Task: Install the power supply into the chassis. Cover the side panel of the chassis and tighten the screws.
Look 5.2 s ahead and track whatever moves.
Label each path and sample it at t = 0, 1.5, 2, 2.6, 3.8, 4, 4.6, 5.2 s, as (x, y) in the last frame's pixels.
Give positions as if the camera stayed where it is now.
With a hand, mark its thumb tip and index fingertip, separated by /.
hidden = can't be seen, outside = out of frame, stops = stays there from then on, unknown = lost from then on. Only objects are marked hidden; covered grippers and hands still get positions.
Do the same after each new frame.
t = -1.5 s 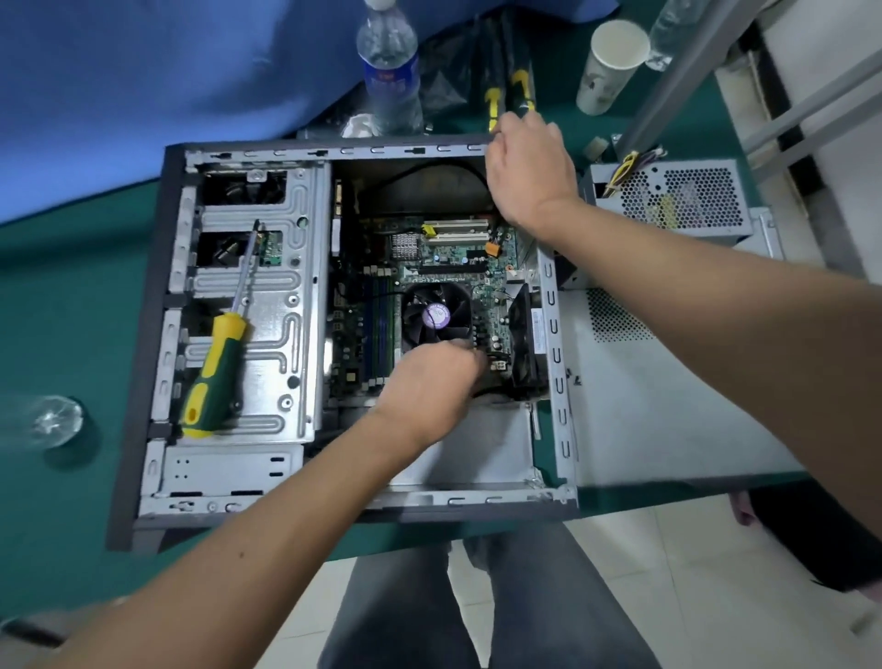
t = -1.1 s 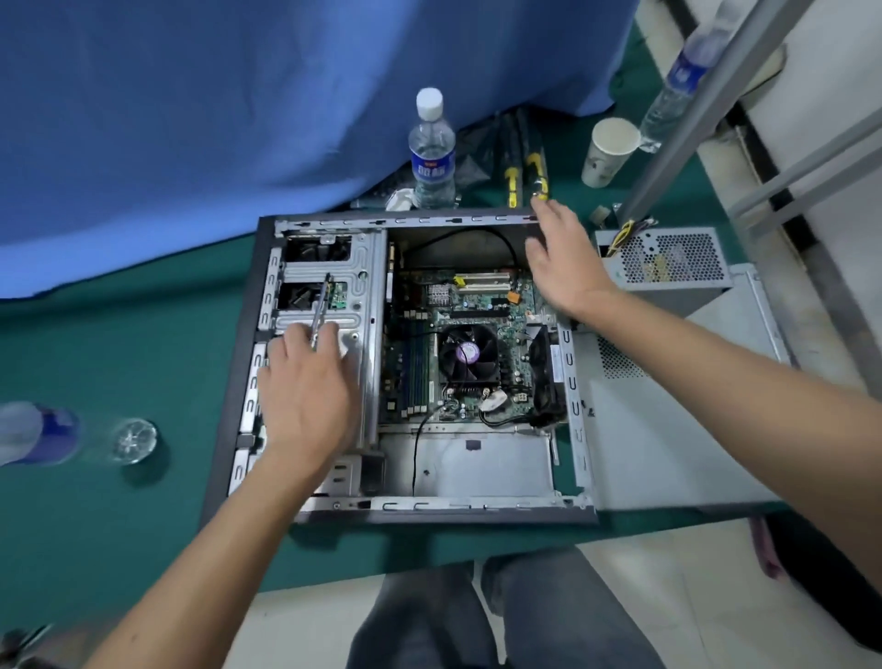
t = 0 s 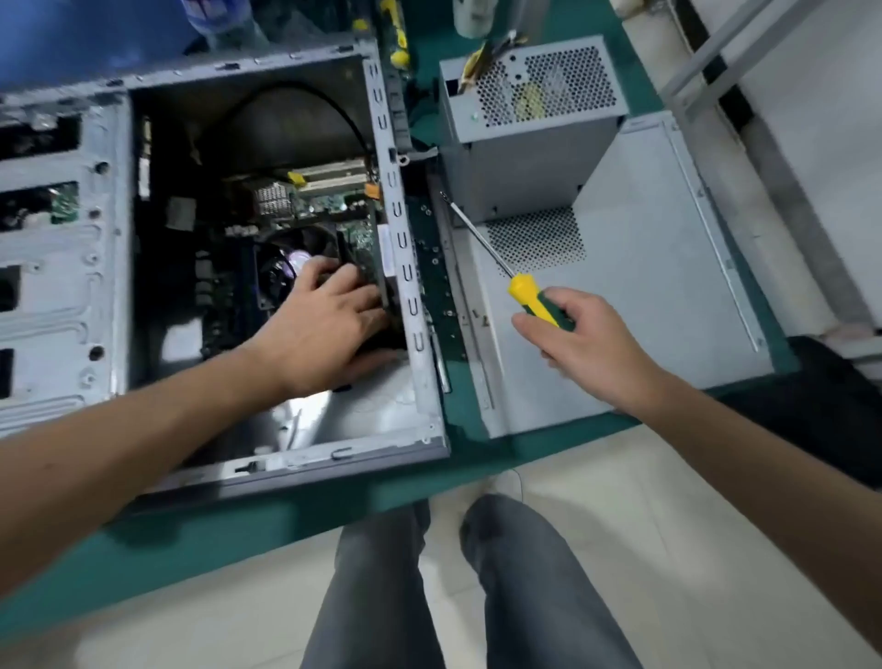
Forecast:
yellow and green screwdriver: (522, 287) (517, 288) (519, 287) (504, 304) (459, 282) (459, 281) (462, 289) (527, 279)
black case fan: (384, 283) (370, 265) (378, 267) (374, 267) stops
small black screw: (485, 320) (485, 320) (485, 320) (482, 319) (421, 296) stops
left hand: (396, 343)/(358, 330) (385, 308)/(365, 323) (385, 310)/(377, 327) (380, 318)/(360, 333) (381, 311)/(371, 328) (376, 312)/(365, 329) (374, 311)/(365, 329) (380, 317)/(359, 332)
right hand: (514, 314)/(550, 336) (506, 314)/(517, 331) (495, 306)/(505, 314) (485, 316)/(497, 328) (427, 292)/(425, 300) (427, 296)/(424, 299) (435, 321)/(425, 300) (521, 295)/(517, 278)

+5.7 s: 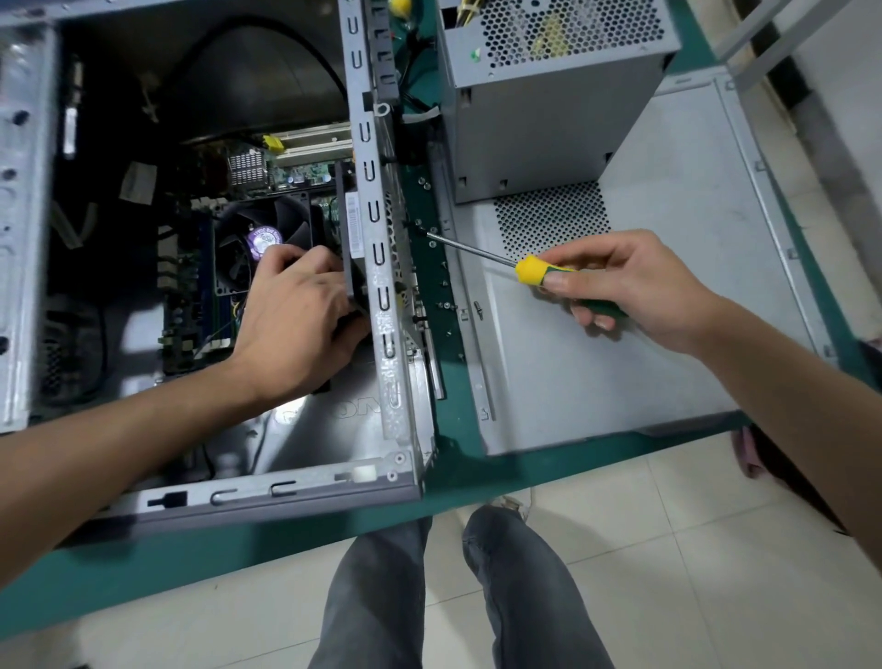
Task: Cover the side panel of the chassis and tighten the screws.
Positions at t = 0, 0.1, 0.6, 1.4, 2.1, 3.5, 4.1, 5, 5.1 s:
yellow and green screwdriver: (529, 269) (538, 273) (538, 299) (538, 297) (541, 297) (539, 275) (536, 262) (539, 271) (540, 270)
left hand: (363, 309)/(346, 326) (362, 310)/(348, 323) (358, 306)/(341, 327) (357, 304)/(338, 325) (371, 304)/(350, 323) (358, 307)/(341, 326) (353, 299)/(341, 324) (354, 303)/(350, 305) (352, 305)/(349, 307)
right hand: (549, 281)/(537, 264) (558, 280)/(540, 267) (552, 295)/(540, 289) (556, 293)/(540, 288) (557, 289)/(541, 285) (580, 235)/(587, 253) (591, 230)/(598, 228) (594, 231)/(599, 241) (591, 241)/(605, 240)

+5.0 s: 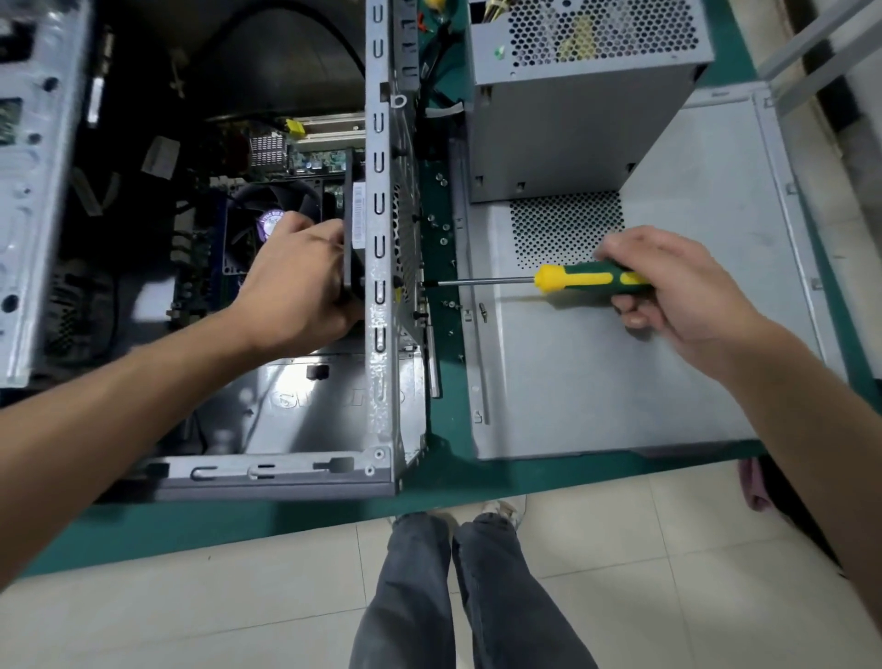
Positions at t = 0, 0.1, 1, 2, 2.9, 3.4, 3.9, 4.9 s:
right hand: (607, 242)/(612, 253) (602, 252)/(618, 253) (608, 261)/(608, 264) (623, 234)/(613, 273) (619, 251)/(617, 251) (611, 247)/(602, 276) (616, 260)/(617, 253) (612, 253)/(606, 271)

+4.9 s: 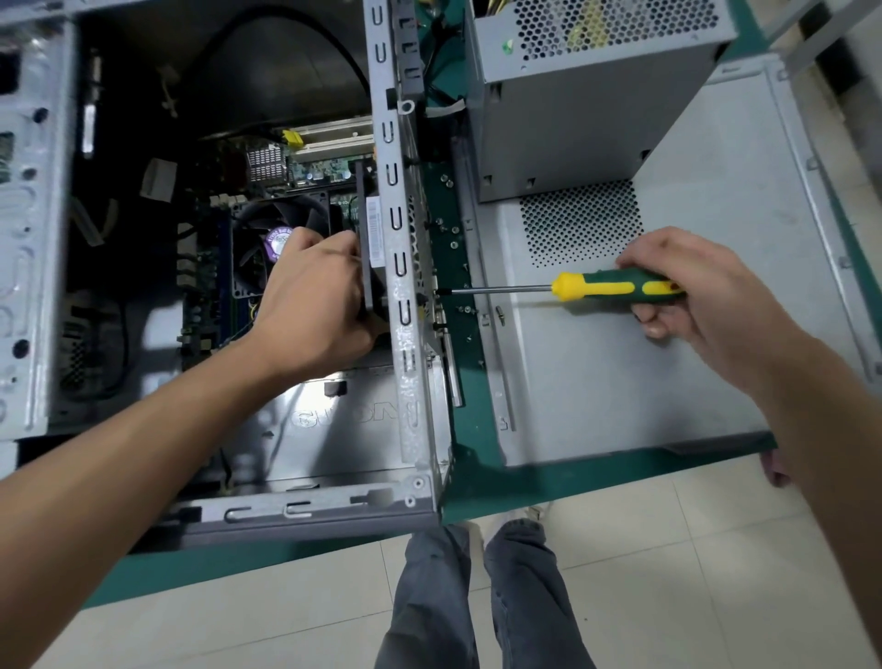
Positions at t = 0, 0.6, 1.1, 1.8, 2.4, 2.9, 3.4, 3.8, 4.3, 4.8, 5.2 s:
yellow and green screwdriver: (566, 287) (567, 292) (567, 290) (566, 288) (567, 282) (567, 293) (557, 292) (540, 291) (505, 296) (516, 290) (490, 302)
small black screw: (500, 316) (500, 316) (500, 316) (500, 316) (500, 316) (500, 316) (500, 316) (500, 316) (499, 318) (475, 312) (449, 325)
left hand: (372, 310)/(358, 318) (383, 310)/(362, 322) (386, 303)/(363, 317) (385, 299)/(364, 312) (380, 303)/(357, 315) (382, 299)/(374, 309) (407, 311)/(372, 318) (404, 312)/(375, 316) (406, 313)/(373, 316) (411, 309)/(372, 316) (418, 304)/(374, 310)
right hand: (634, 247)/(628, 265) (626, 247)/(625, 283) (625, 250)/(627, 278) (631, 241)/(629, 280) (637, 256)/(643, 256) (629, 254)/(622, 291) (579, 357)/(559, 344) (515, 315)/(536, 341) (502, 317)/(522, 334) (484, 320)/(480, 323) (455, 322)/(455, 331)

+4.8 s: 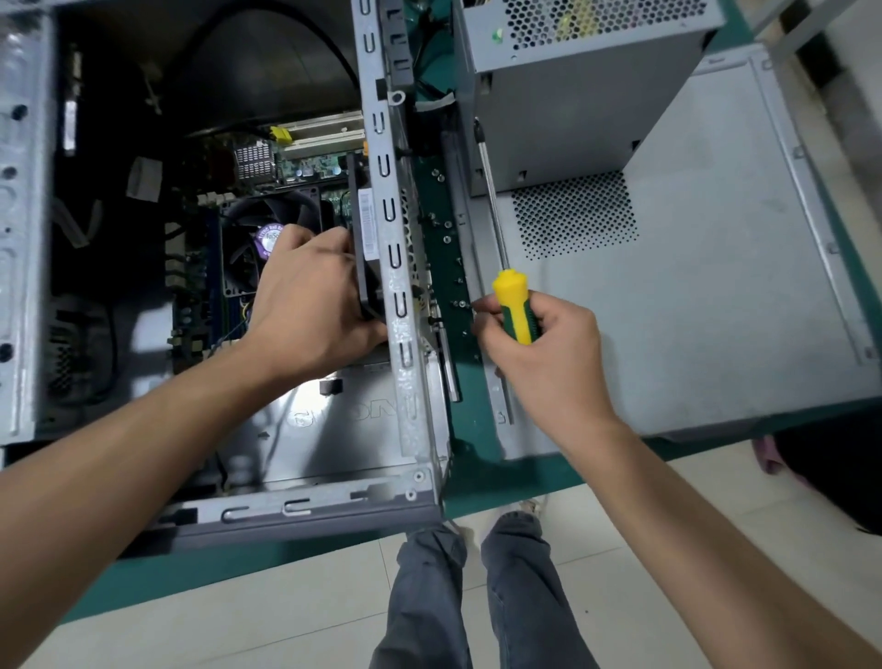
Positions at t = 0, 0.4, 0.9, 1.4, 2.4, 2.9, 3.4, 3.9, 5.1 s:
yellow and green screwdriver: (510, 283) (484, 295) (476, 297) (478, 308) (577, 306) (573, 326) (570, 327) (570, 326) (570, 306)
small black screw: (470, 306) (444, 320) stops
right hand: (478, 314)/(475, 317) (450, 317)/(450, 327) (435, 315)/(439, 330) (440, 336)/(444, 346) (612, 292)/(595, 294) (601, 298)/(590, 310) (604, 300)/(592, 313) (602, 301)/(589, 315) (611, 287)/(611, 291)

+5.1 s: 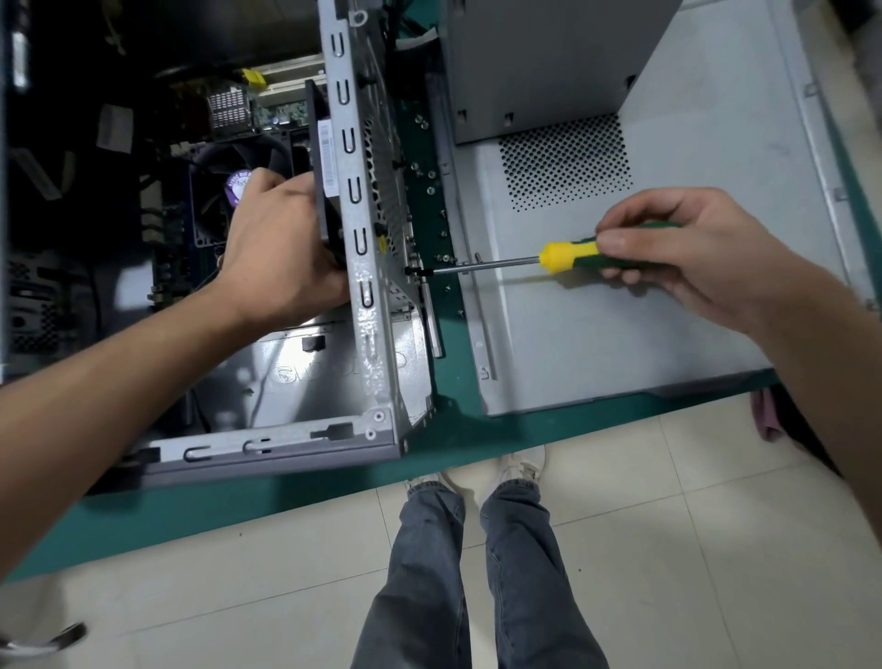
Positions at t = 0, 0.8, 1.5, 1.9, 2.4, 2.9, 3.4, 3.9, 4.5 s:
right hand: (596, 236)/(597, 241) (621, 218)/(624, 237) (621, 210)/(619, 244) (624, 226)/(628, 222) (625, 208)/(620, 250) (627, 228)/(631, 229) (625, 214)/(625, 247) (623, 234)/(640, 222) (622, 207)/(626, 229)

